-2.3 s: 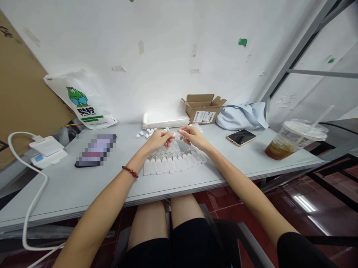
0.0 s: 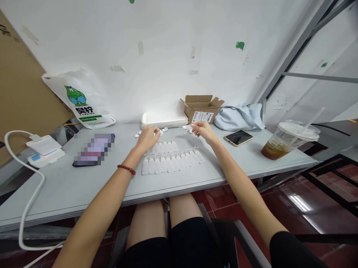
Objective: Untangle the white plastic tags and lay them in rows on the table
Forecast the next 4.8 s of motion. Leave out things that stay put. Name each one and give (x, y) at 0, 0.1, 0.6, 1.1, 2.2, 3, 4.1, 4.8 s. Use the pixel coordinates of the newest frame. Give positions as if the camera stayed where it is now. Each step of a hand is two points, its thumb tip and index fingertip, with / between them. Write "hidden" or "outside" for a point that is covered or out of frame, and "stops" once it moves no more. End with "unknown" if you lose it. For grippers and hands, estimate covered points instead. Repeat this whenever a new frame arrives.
small translucent plastic bottle: (200, 156) (200, 156) (200, 156) (200, 156) (200, 156) (199, 156) (180, 133) (177, 135)
small white cap: hidden hidden hidden hidden (142, 135) (145, 131) (172, 131) (170, 134)
left hand: (159, 133)/(160, 135) (148, 131)/(149, 129) (139, 138)/(141, 134) (139, 140)/(141, 135) (138, 140)/(141, 134) (146, 137)/(147, 133) (175, 132)/(170, 128) (174, 131)/(164, 131)
right hand: (189, 124)/(191, 128) (193, 125)/(195, 127) (196, 132)/(199, 132) (198, 135)/(200, 134) (197, 134)/(202, 133) (195, 157)/(204, 157) (179, 136)/(184, 133) (175, 135)/(175, 133)

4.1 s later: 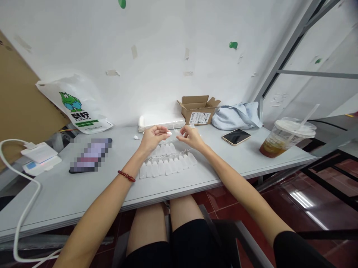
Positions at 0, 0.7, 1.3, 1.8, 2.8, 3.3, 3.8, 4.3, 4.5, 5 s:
small translucent plastic bottle: (178, 135) (175, 136) (174, 136) (175, 136) (175, 139) (174, 140) (175, 138) (195, 135) stops
small white cap: (169, 133) (168, 136) (169, 135) (170, 135) (169, 139) (168, 139) (170, 137) (191, 135) stops
left hand: (173, 134)/(167, 130) (171, 133)/(161, 133) (172, 130)/(168, 136) (173, 133)/(172, 136) (174, 138)/(171, 140) (173, 134)/(166, 144) (171, 134)/(169, 137) (135, 136)/(135, 135) (137, 138)/(137, 135) (135, 141)/(137, 139)
right hand: (177, 137)/(182, 135) (173, 137)/(173, 135) (172, 137)/(174, 134) (172, 137)/(175, 135) (171, 141)/(174, 139) (170, 141)/(172, 139) (173, 139)/(175, 137) (195, 139)/(195, 135) stops

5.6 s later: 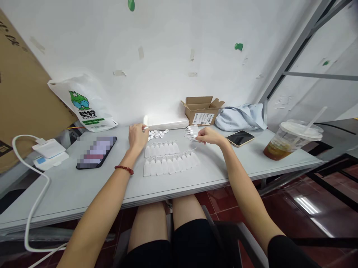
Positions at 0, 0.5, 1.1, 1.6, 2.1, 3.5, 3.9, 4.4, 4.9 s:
small translucent plastic bottle: (196, 159) (195, 158) (180, 136) (179, 138) stops
small white cap: (145, 128) (151, 129) (174, 133) (173, 134) (171, 135) (173, 137) stops
left hand: (147, 128)/(147, 128) (155, 128)/(155, 129) (178, 133)/(175, 131) (177, 132)/(175, 133) (177, 133)/(174, 136) (177, 133)/(175, 138) (178, 137)/(176, 138) (179, 135)/(175, 141) (177, 138)/(175, 143)
right hand: (197, 140)/(200, 143) (191, 159)/(200, 160) (177, 139)/(184, 139) (177, 139)/(181, 138) (177, 139)/(176, 134) stops

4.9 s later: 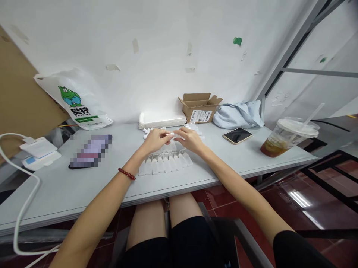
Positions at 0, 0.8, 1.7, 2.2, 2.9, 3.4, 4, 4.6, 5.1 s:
small translucent plastic bottle: (176, 136) (176, 136) (176, 136) (175, 136) (176, 134) (176, 134) (177, 133) (179, 133) (197, 134)
small white cap: (171, 135) (171, 135) (171, 135) (170, 135) (171, 134) (170, 133) (171, 133) (174, 133) (192, 134)
left hand: (174, 135)/(172, 141) (175, 132)/(172, 140) (175, 135)/(173, 138) (174, 130)/(170, 141) (173, 132)/(169, 139) (173, 130)/(172, 139) (174, 131)/(171, 139) (175, 130)/(171, 139) (159, 126)/(160, 131)
right hand: (174, 138)/(172, 133) (174, 138)/(171, 132) (172, 139)/(173, 135) (171, 139)/(172, 134) (174, 136)/(174, 132) (174, 134)/(174, 133) (174, 134)/(174, 133) (179, 126)/(185, 137) (199, 139)/(198, 137)

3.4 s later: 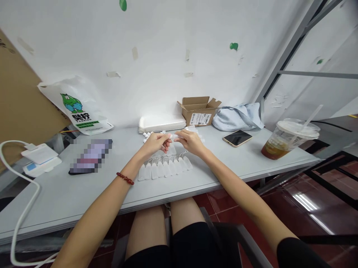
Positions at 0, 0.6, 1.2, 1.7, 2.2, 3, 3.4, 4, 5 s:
small translucent plastic bottle: (176, 138) (177, 137) (179, 137) (197, 138) (199, 140) stops
small white cap: (170, 138) (171, 137) (173, 137) (192, 137) (194, 141) stops
left hand: (173, 134)/(171, 143) (174, 136)/(171, 143) (175, 134)/(171, 143) (159, 130)/(160, 135) (150, 132)/(151, 137) (146, 141)/(146, 142) stops
right hand: (174, 138)/(173, 137) (174, 138)/(173, 137) (178, 130)/(185, 141) (199, 143)/(198, 141) (199, 143)/(198, 141) (200, 145)/(198, 141) (199, 143)/(196, 141) (199, 144)/(197, 140) (185, 161)/(196, 163)

